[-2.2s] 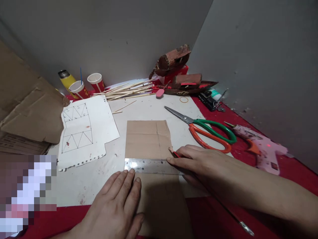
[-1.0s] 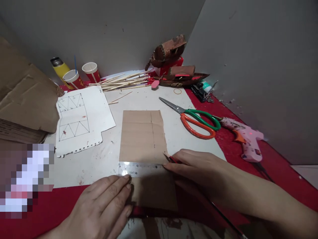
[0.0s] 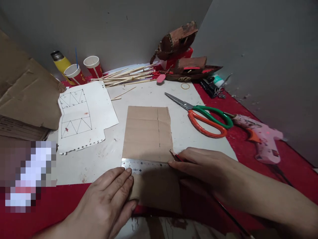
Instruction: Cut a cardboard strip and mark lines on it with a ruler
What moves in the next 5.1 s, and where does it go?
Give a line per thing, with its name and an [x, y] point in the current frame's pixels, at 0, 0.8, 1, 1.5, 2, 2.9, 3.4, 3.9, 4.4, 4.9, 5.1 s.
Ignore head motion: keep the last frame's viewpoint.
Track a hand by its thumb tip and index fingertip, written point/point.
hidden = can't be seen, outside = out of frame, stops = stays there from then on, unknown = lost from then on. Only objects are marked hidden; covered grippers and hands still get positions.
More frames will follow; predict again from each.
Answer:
clear plastic ruler: [149, 167] [152, 168] [152, 167] [152, 165] [151, 163] [151, 162] [153, 163] [162, 135] [155, 127] [142, 137] [141, 135]
red pencil: [210, 193] [215, 194] [215, 195] [213, 192] [214, 190] [212, 189] [207, 183] [229, 171] [198, 165] [181, 147] [183, 149]
left hand: [133, 198]/[137, 178] [134, 201]/[138, 178] [134, 199]/[139, 178] [135, 196]/[137, 175] [137, 195]/[137, 173] [139, 194]/[138, 171] [144, 197]/[140, 173] [122, 171]/[121, 147] [146, 118]/[149, 127] [145, 125]/[137, 125] [139, 122]/[134, 122]
right hand: [181, 175]/[173, 175] [183, 178]/[178, 176] [182, 177]/[175, 174] [182, 173]/[173, 170] [180, 167]/[173, 165] [180, 168]/[170, 165] [180, 169]/[172, 163] [197, 152]/[183, 140] [165, 147]/[158, 127] [164, 129]/[153, 128] [166, 130]/[155, 130]

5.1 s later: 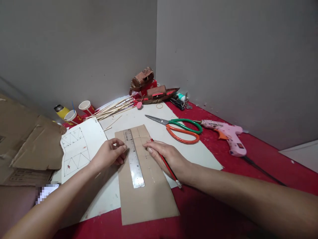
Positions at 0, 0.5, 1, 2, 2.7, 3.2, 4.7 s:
clear plastic ruler: [133, 158] [135, 157] [136, 156] [143, 155] stops
red pencil: [166, 163] [165, 164] [167, 164] [172, 154] [174, 153] [174, 155] [188, 141]
left hand: [129, 147]/[125, 147] [135, 163]/[134, 145] [138, 163]/[136, 144] [145, 162]/[142, 142] [144, 161]/[143, 142] [142, 161]/[144, 141] [144, 161]/[141, 138]
right hand: [148, 149]/[142, 151] [149, 152]/[142, 147] [151, 152]/[142, 148] [152, 140]/[145, 138] [153, 140]/[145, 137] [153, 140]/[145, 137] [168, 123]/[153, 127]

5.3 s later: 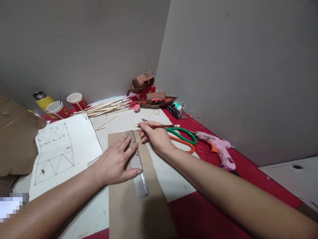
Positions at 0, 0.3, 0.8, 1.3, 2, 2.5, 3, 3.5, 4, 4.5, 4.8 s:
red pencil: [159, 126] [156, 126] [154, 126] [154, 126] [157, 124] [155, 124] [153, 125] [152, 125] [153, 125] [157, 124] [157, 124]
left hand: [140, 172]/[137, 144] [140, 172]/[136, 144] [140, 172]/[136, 144] [141, 169]/[136, 144] [138, 167]/[136, 143] stops
right hand: [139, 126]/[138, 126] [139, 126]/[140, 129] [139, 127]/[140, 130] [139, 127]/[140, 130] [141, 127]/[143, 127] [140, 129]/[143, 129] [140, 129]/[141, 130] [140, 129]/[142, 130] [140, 128]/[141, 130] [142, 122]/[141, 125] [143, 118]/[139, 123]

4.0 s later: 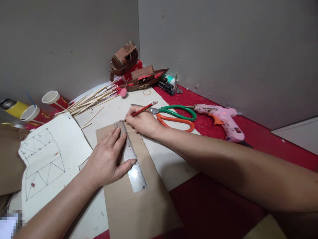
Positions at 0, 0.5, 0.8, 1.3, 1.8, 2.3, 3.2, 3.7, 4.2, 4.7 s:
clear plastic ruler: [130, 155] [130, 155] [130, 155] [126, 163] [111, 173] [110, 175] [126, 150] [134, 182] [128, 197] [145, 148]
red pencil: [141, 110] [145, 108] [145, 109] [143, 110] [142, 112] [141, 114] [142, 114] [146, 117] [188, 212] [201, 188]
brown cardboard strip: [131, 175] [131, 175] [131, 175] [131, 175] [131, 175] [131, 175] [131, 175] [131, 175] [131, 175] [126, 163]
left hand: [133, 159]/[126, 135] [133, 159]/[126, 134] [132, 159]/[127, 135] [132, 167]/[126, 142] [104, 170]/[109, 153] [91, 165]/[106, 152] [99, 164]/[108, 157] [100, 210]/[114, 188] [102, 220]/[117, 195] [126, 219]/[137, 195]
right hand: [127, 118]/[128, 120] [128, 109]/[127, 113] [128, 105]/[125, 111] [128, 104]/[124, 111] [129, 104]/[125, 109] [128, 107]/[125, 112] [128, 108]/[125, 113] [125, 106]/[120, 107] [150, 201]/[136, 181] [168, 171]/[160, 148]

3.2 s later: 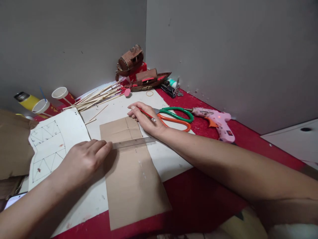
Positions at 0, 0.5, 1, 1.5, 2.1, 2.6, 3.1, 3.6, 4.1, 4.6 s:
clear plastic ruler: [128, 144] [134, 169] [128, 180] [145, 143] [125, 122] [127, 118] [129, 119] [120, 133] [115, 164] [118, 163]
red pencil: [144, 113] [148, 115] [176, 193] [190, 177] [155, 139] [160, 137] [159, 131] [157, 158] [160, 144] [156, 146]
brown cardboard strip: [131, 169] [131, 169] [131, 169] [127, 156] [121, 147] [137, 186] [130, 173] stops
left hand: [103, 154]/[112, 149] [104, 190]/[116, 173] [107, 195]/[120, 176] [124, 203]/[135, 183] [127, 189]/[129, 168] outside/[144, 222] [139, 231]/[138, 192] [115, 151]/[118, 146] [113, 152]/[107, 159] [112, 162]/[111, 163]
right hand: [132, 107]/[129, 111] [130, 104]/[125, 105] [146, 184]/[135, 169] [163, 162]/[158, 143] [135, 136]/[133, 126] [140, 130]/[135, 120] [139, 130]/[139, 119] [128, 158]/[125, 135] [136, 137]/[130, 127] [135, 138]/[129, 131]

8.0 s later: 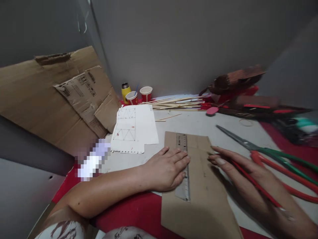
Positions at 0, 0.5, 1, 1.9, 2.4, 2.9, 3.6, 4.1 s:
red pencil: [251, 180] [258, 175] [231, 131] [230, 124] [220, 127] [227, 126] [236, 126] [236, 122]
left hand: [186, 176]/[190, 159] [182, 171]/[189, 156] [182, 171]/[189, 156] [187, 174]/[190, 158] [187, 174]/[189, 159] [187, 174]/[189, 159] [187, 175]/[190, 159] [184, 171]/[191, 157]
right hand: [213, 157]/[209, 148] [230, 150]/[219, 141] [212, 122]/[203, 122] [197, 123]/[193, 128] [193, 128]/[195, 129] unknown

